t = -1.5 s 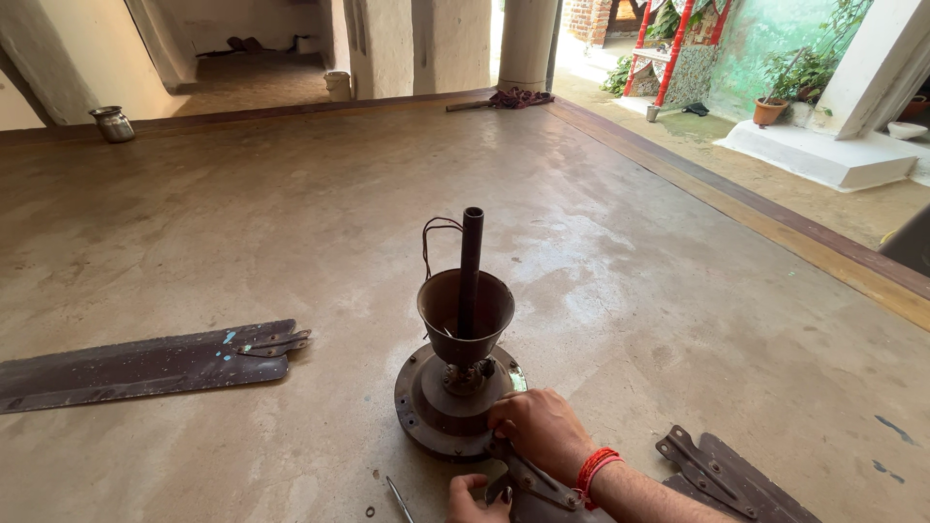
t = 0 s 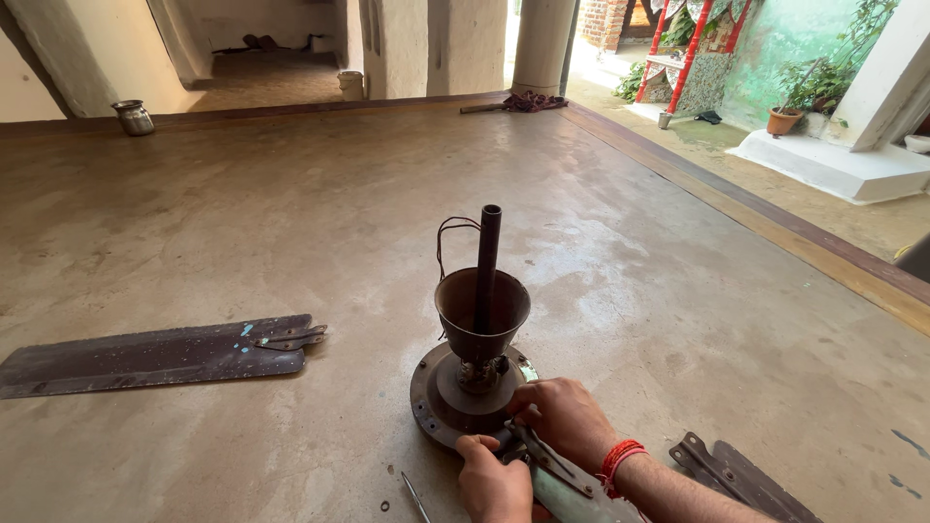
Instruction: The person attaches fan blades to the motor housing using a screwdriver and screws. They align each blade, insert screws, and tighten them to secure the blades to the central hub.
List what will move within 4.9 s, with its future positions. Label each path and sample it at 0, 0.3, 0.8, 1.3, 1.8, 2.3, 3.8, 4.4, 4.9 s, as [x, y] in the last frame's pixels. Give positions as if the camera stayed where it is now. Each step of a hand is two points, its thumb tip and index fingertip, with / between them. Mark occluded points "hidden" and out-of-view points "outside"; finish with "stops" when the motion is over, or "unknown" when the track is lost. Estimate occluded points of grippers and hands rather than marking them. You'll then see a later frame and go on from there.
brown metal fan blade with bracket: [578, 495] [590, 487] [603, 474] [587, 474] outside outside outside outside outside
left hand: [512, 469]/[491, 450] [531, 459]/[506, 440] [556, 459]/[524, 451] [541, 465]/[512, 454] [518, 491]/[496, 484] [460, 455]/[470, 460] [485, 442]/[488, 438] stops
right hand: [518, 412]/[511, 416] [527, 405]/[522, 407] [561, 382]/[559, 382] [548, 391]/[548, 393] [503, 444]/[499, 438] [491, 460]/[485, 451] [510, 423]/[528, 417] [518, 414]/[518, 407] [518, 418]/[518, 420]

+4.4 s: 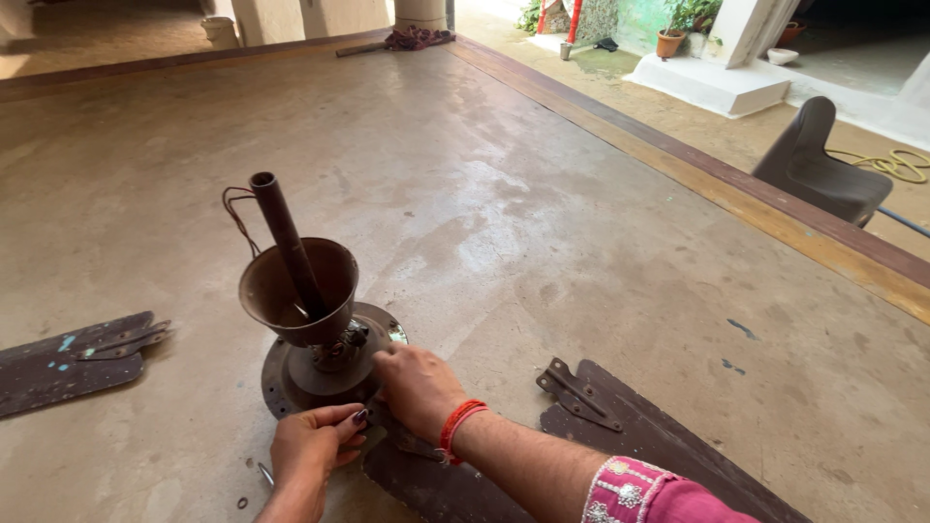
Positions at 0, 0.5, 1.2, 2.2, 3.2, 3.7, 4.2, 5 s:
brown metal fan blade with bracket: [443, 491] [439, 491] [435, 482] [478, 516] [508, 478] [516, 479] [458, 453] [442, 430]
left hand: [354, 416]/[360, 412] [351, 417]/[358, 416] [353, 416]/[356, 416] [351, 420]/[355, 417] [299, 465]/[299, 469] [287, 431]/[287, 430] [358, 398]/[364, 395] [379, 382]/[378, 383]
right hand: [381, 386]/[383, 378] [382, 390]/[384, 392] [379, 388]/[382, 391] [372, 414]/[369, 409] outside/[357, 434] outside/[422, 400] [457, 503]/[454, 388] [468, 447]/[446, 372]

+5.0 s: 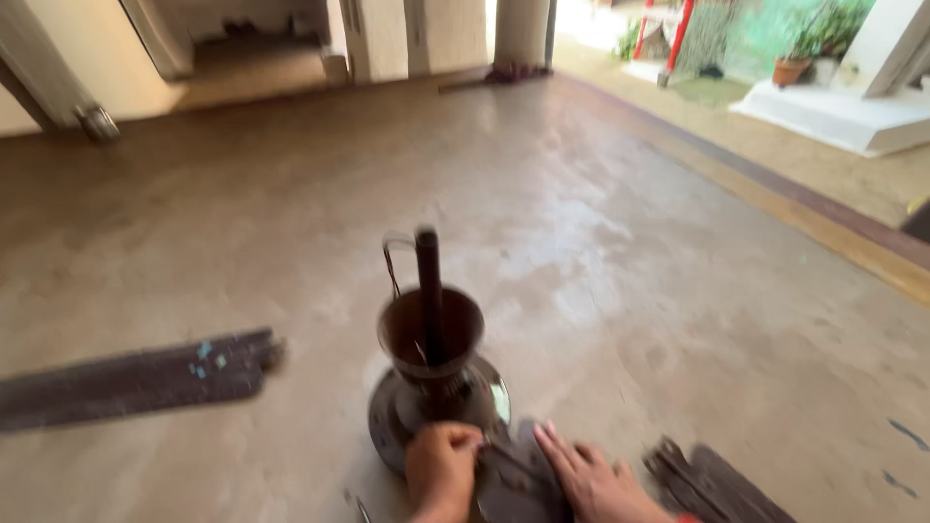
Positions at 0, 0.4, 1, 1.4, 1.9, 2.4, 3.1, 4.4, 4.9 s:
brown metal fan blade with bracket: [530, 487] [551, 490] [549, 489] [567, 502] outside outside outside outside [603, 512]
left hand: [473, 428]/[472, 429] [486, 442]/[487, 440] [484, 445]/[484, 443] [480, 449]/[481, 446] [478, 451]/[479, 444] [500, 412]/[505, 417] [506, 398]/[502, 427] [524, 506]/[515, 507] [517, 497]/[512, 491]
right hand: [557, 511]/[538, 425] outside/[549, 417] outside/[545, 423] outside/[543, 424] outside/[540, 423] [515, 427]/[509, 403] [516, 413]/[507, 406] [516, 426]/[505, 428] [507, 421]/[508, 427]

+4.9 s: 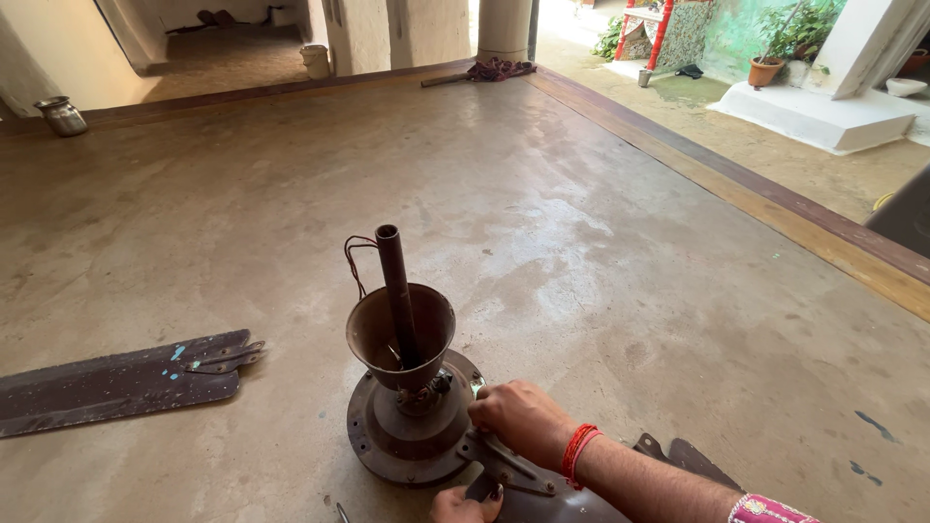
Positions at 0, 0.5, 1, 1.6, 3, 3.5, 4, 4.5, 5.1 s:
brown metal fan blade with bracket: [574, 506] outside outside [682, 521] outside [705, 514] outside [614, 507] [573, 493]
left hand: [491, 492]/[487, 487] [498, 474]/[502, 465] [495, 468]/[501, 467] [491, 470]/[497, 466] [499, 464]/[501, 464] [503, 460]/[507, 460] [504, 467]/[507, 462] [502, 479]/[490, 468] [509, 483]/[503, 481]
right hand: [478, 417]/[479, 424] [489, 403]/[489, 410] [469, 410]/[486, 407] [481, 417]/[481, 414] [484, 408]/[484, 411] [485, 400]/[491, 407] [472, 403]/[484, 410] [481, 408]/[483, 417] [486, 412]/[477, 412]

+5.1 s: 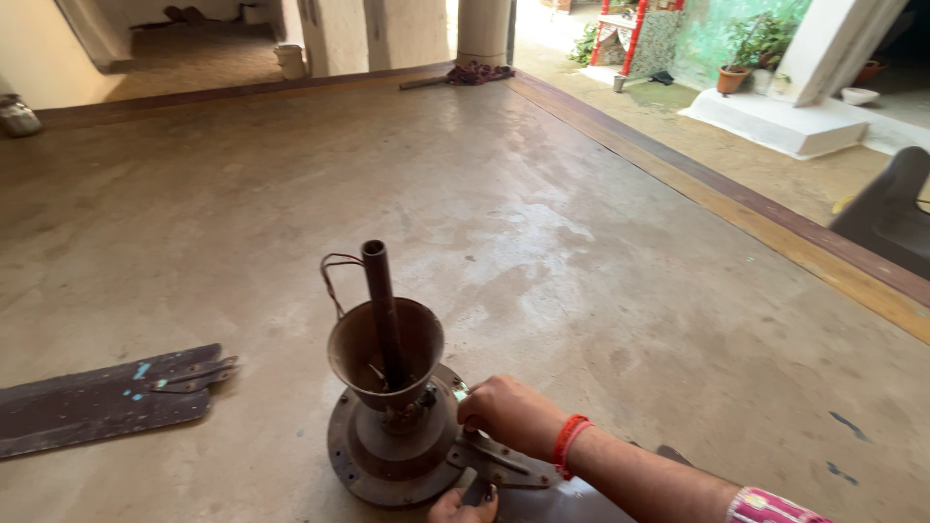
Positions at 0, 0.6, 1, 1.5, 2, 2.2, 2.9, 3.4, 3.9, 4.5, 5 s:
brown metal fan blade with bracket: [559, 503] [559, 501] [560, 503] [559, 504] [559, 507] [559, 507] [561, 507] outside outside outside outside
left hand: [493, 494]/[487, 492] [494, 494]/[488, 496] [497, 494]/[490, 491] [497, 496]/[489, 487] [498, 490]/[494, 486] [497, 493]/[495, 488] [486, 493]/[482, 479] [492, 488]/[493, 474] [482, 490]/[478, 479] stops

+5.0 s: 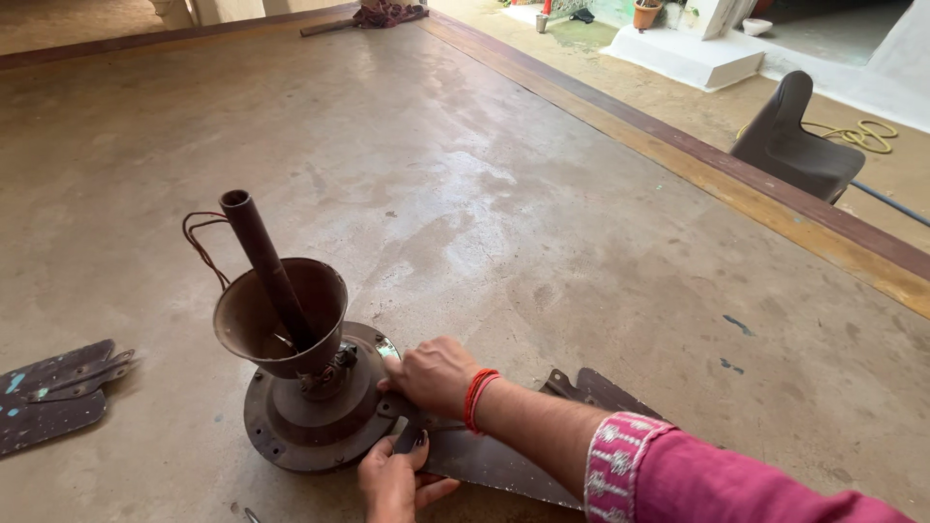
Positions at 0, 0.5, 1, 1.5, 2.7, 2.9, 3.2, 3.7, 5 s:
brown metal fan blade with bracket: [538, 468] [545, 468] [537, 464] [530, 458] outside stops
left hand: [423, 436]/[423, 431] [424, 437]/[423, 432] [422, 437]/[420, 427] [426, 431]/[422, 429] [326, 375]/[316, 366] [338, 435]/[337, 420] outside/[315, 511] outside outside
right hand: [390, 380]/[408, 374] [406, 380]/[398, 368] [392, 371]/[404, 373] [393, 373]/[400, 367] [324, 394]/[339, 366] [333, 455]/[337, 418] outside/[318, 515] outside/[305, 519] outside

